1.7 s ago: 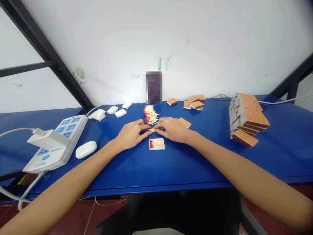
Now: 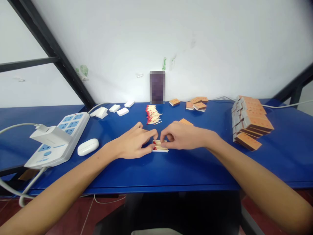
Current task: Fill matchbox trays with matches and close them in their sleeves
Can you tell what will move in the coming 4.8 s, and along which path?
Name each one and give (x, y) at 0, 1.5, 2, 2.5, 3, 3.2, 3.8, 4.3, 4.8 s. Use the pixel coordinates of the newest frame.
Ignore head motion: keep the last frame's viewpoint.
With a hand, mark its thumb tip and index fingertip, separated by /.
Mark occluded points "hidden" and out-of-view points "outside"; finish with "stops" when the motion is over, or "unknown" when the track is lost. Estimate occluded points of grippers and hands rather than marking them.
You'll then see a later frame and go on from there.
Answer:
left hand: (154, 146)/(154, 144) (157, 151)/(155, 143) (157, 152)/(155, 143) (155, 140)/(155, 133) (144, 127)/(147, 127) (145, 127)/(148, 125) (146, 128)/(153, 123) stops
right hand: (161, 146)/(165, 148) (158, 145)/(163, 145) (160, 146)/(164, 147) (163, 125)/(160, 124) (159, 126)/(159, 128) (157, 126)/(156, 126) (158, 127)/(159, 128) (160, 128)/(160, 130) (159, 128)/(154, 128)

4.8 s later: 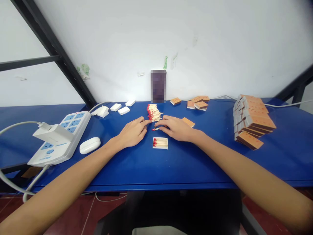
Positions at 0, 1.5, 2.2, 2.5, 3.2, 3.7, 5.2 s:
left hand: (146, 127)/(152, 122) (148, 127)/(153, 122) (147, 129)/(155, 126) (147, 130)/(155, 126) (148, 130)/(156, 128) (148, 132)/(157, 130) (146, 124)/(151, 123)
right hand: (160, 127)/(155, 127) (160, 121)/(159, 123) (157, 120)/(157, 123) (157, 121)/(156, 123) (154, 121)/(155, 123) (154, 121)/(155, 123) (159, 125)/(159, 128)

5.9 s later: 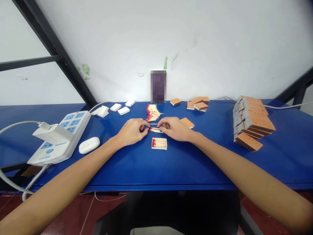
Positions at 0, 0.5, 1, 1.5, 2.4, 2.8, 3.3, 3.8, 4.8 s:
white matchbox tray: (159, 144) (159, 144) (159, 144) (159, 144) (159, 144) (159, 144) (159, 144) (159, 144) (160, 135)
orange matchbox sleeve: (187, 123) (187, 123) (187, 123) (187, 123) (187, 123) (187, 123) (187, 123) (187, 123) (178, 127)
small bunch of red-tipped matches: (156, 130) (156, 130) (155, 130) (155, 130) (155, 130) (155, 131) (156, 130) (160, 140) hidden
left hand: (147, 130)/(150, 129) (148, 130)/(151, 127) (148, 129)/(151, 127) (148, 129)/(152, 127) (153, 130)/(152, 131) (154, 131)/(152, 131) (154, 131)/(150, 131) (157, 141)/(154, 141) (157, 140)/(159, 135)
right hand: (162, 128)/(158, 129) (163, 131)/(158, 128) (159, 130)/(157, 128) (160, 129)/(158, 128) (158, 130)/(159, 134) (159, 130)/(159, 132) (159, 130)/(161, 131) (165, 141)/(166, 144) (173, 121)/(174, 119)

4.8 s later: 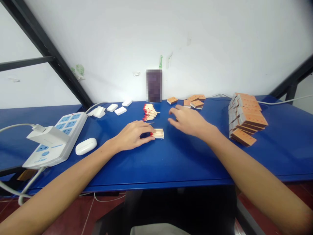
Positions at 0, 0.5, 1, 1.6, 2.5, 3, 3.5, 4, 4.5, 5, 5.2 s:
orange matchbox sleeve: (174, 126) (169, 128) (164, 131) (159, 134) (251, 132) (249, 132) stops
white matchbox tray: (127, 102) (127, 102) (127, 102) (127, 102) (127, 102) (127, 102) (127, 102) (127, 102) (130, 106) (142, 121) (152, 135)
orange matchbox sleeve: (197, 103) (197, 103) (197, 103) (197, 103) (197, 103) (197, 103) (197, 103) (197, 102) (190, 109) (181, 118) (179, 118)
left hand: (154, 139)/(155, 134) (153, 133)/(152, 127) (156, 138)/(155, 130) (154, 137)/(152, 132) outside unknown
right hand: (169, 120)/(171, 118) (167, 134)/(159, 122) (161, 137)/(155, 127) (156, 142)/(152, 134) (248, 138)/(252, 134) (250, 140)/(249, 133) (233, 145)/(226, 140) (195, 106)/(191, 100) (177, 116)/(178, 116) (174, 119)/(177, 116) (175, 118)/(172, 115)

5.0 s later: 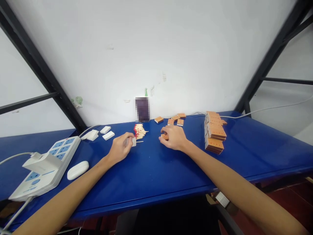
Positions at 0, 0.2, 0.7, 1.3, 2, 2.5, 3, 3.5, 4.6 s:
white matchbox tray: (132, 142) (141, 153) (140, 154) stops
left hand: (131, 139)/(134, 139) (141, 148)/(143, 150) (141, 148)/(143, 150) (131, 140)/(131, 143) (132, 141)/(134, 142) (132, 144)/(135, 143) (135, 144)/(136, 144) (136, 144)/(135, 146) (132, 141)/(133, 142)
right hand: (159, 137)/(162, 134) (160, 136)/(158, 134) (153, 141)/(151, 140) (141, 142)/(141, 141) (143, 143)/(142, 144) (143, 143)/(142, 143) (146, 142)/(143, 142) (144, 143)/(142, 145) (142, 144)/(142, 146)

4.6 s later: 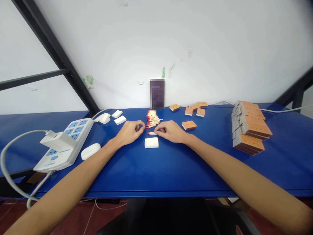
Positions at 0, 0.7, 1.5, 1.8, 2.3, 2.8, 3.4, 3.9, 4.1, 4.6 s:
right hand: (156, 132)/(155, 134) (160, 134)/(155, 132) (156, 132)/(155, 133) (156, 134)/(153, 134) (158, 128)/(153, 127) (158, 129)/(153, 129) (159, 128)/(154, 129) (159, 130)/(155, 132) (160, 129)/(155, 130) (162, 127)/(156, 127)

